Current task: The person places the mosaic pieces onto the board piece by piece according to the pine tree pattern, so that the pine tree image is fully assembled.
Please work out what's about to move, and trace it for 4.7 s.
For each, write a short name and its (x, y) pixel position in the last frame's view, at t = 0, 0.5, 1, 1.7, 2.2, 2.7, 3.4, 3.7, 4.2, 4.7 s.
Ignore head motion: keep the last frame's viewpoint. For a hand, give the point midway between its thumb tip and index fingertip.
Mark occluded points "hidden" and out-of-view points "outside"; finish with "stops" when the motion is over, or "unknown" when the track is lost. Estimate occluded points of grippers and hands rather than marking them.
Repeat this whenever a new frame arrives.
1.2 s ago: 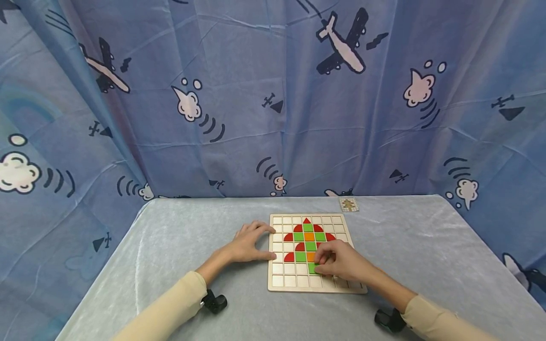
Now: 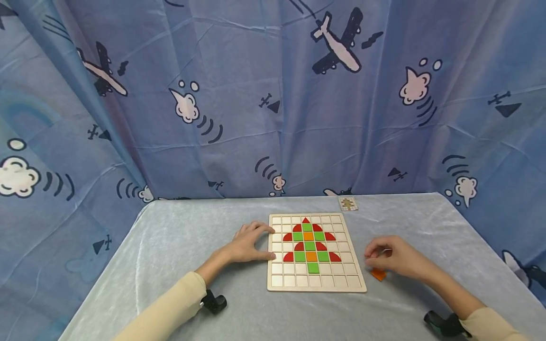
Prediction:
orange square mosaic tile: (378, 275) (376, 273) (376, 272) (376, 270) (363, 265) (350, 267) (331, 273) (325, 275) (317, 277) hidden
right hand: (373, 260) (381, 268) (382, 272) (382, 265) (369, 259) (357, 263) (340, 270) (332, 271) (326, 274) unknown

